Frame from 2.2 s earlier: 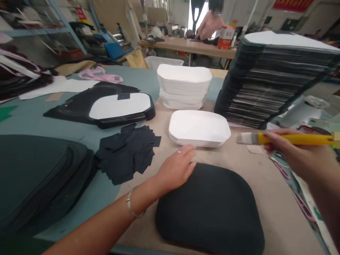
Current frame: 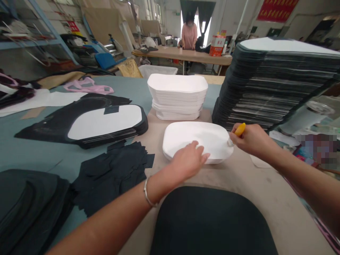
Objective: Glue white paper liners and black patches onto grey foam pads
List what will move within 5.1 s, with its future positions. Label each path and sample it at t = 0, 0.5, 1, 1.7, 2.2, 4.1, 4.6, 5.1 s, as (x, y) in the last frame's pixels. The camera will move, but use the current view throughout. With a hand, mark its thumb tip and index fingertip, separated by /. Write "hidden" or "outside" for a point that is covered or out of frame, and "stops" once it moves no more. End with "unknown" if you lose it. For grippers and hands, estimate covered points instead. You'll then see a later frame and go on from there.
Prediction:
yellow-handled glue brush: (237, 133) (204, 147) (249, 121) (262, 145) (240, 150) (241, 161) (278, 182) (323, 206)
white paper liner: (198, 138) (198, 138) (198, 138) (198, 137) (198, 137) (194, 134) (255, 189) (218, 211)
left hand: (208, 152)/(202, 152) (202, 140)/(198, 143) (200, 161)/(201, 151) (199, 150)/(198, 147) (199, 150)/(199, 145) (156, 112)/(185, 81) (216, 143)/(250, 106) (152, 196)/(142, 201)
right hand: (232, 135)/(233, 139) (194, 153)/(195, 156) (238, 119)/(237, 119) (251, 144)/(246, 144) (230, 155)/(233, 154) (224, 167)/(226, 161) unknown

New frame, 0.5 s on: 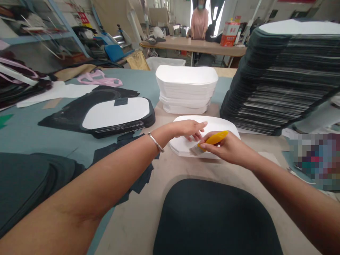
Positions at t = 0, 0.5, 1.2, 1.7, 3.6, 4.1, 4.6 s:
yellow-handled glue brush: (211, 141) (261, 116) (273, 142) (249, 146) (250, 157) (290, 180) (339, 209)
white paper liner: (205, 132) (205, 132) (204, 131) (205, 132) (203, 123) (265, 177) (222, 201)
left hand: (209, 134)/(204, 138) (206, 156)/(207, 145) (205, 145)/(204, 141) (205, 144)/(205, 140) unknown
right hand: (200, 147)/(201, 150) (249, 114)/(248, 114) (261, 140)/(256, 140) (237, 151)/(240, 150) (232, 161)/(233, 156) unknown

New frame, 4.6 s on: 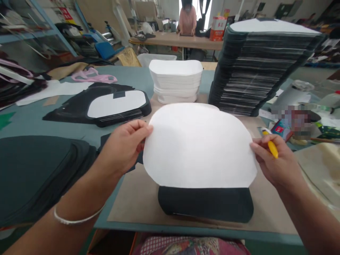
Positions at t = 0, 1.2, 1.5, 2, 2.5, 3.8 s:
yellow-handled glue brush: (270, 143) (261, 179) (259, 178) (259, 175) (260, 175) (232, 168)
white paper liner: (200, 147) (204, 181) (203, 181) (204, 181) stops
left hand: (157, 136)/(151, 141) (169, 168)/(164, 176) (169, 169)/(163, 176) (170, 170)/(163, 173) (171, 171)/(166, 174) (205, 184)/(205, 165)
right hand: (250, 146)/(260, 144) (244, 182)/(250, 183) (243, 181)/(248, 182) (247, 182)/(250, 180) (245, 182)/(251, 181) (221, 180)/(223, 179)

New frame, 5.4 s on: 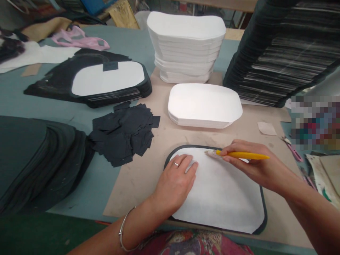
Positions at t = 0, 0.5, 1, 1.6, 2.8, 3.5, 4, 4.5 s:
yellow-handled glue brush: (236, 154) (264, 165) (298, 177) (248, 159) (241, 168) (249, 147) (216, 173) (133, 216)
small black patch: hidden hidden hidden (192, 177) (215, 181) (216, 157) (206, 168) (206, 168)
grey foam pad: (19, 152) (19, 152) (19, 152) (19, 152) (19, 152) (19, 152) (19, 152) outside
left hand: (193, 175)/(198, 165) (137, 161)/(142, 157) (111, 153)/(113, 153) (181, 174)/(183, 177) (209, 170)/(203, 174) (204, 153)/(195, 153) outside outside

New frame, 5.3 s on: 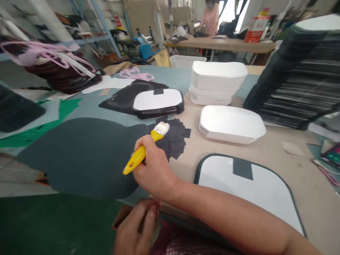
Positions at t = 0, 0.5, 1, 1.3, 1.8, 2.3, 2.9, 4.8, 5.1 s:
yellow-handled glue brush: (146, 147) (280, 172) (322, 203) (317, 205) (334, 207) (318, 201) (324, 210) outside outside
grey foam pad: (90, 157) (214, 185) (248, 192) (246, 191) (246, 191) (244, 192) (240, 186) stops
right hand: (137, 163)/(137, 152) (264, 176)/(272, 177) (298, 206)/(305, 208) (295, 207)/(302, 209) (300, 205)/(309, 209) (290, 200)/(300, 203) (300, 203)/(309, 209) outside outside

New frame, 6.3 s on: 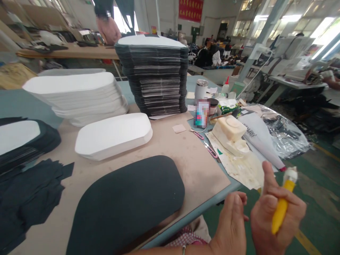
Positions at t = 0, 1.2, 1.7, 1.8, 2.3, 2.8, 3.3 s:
yellow-handled glue brush: hidden (285, 222) (271, 214) (276, 210) (251, 169) (111, 113) (61, 137)
left hand: (237, 198)/(249, 201) outside/(274, 254) unknown

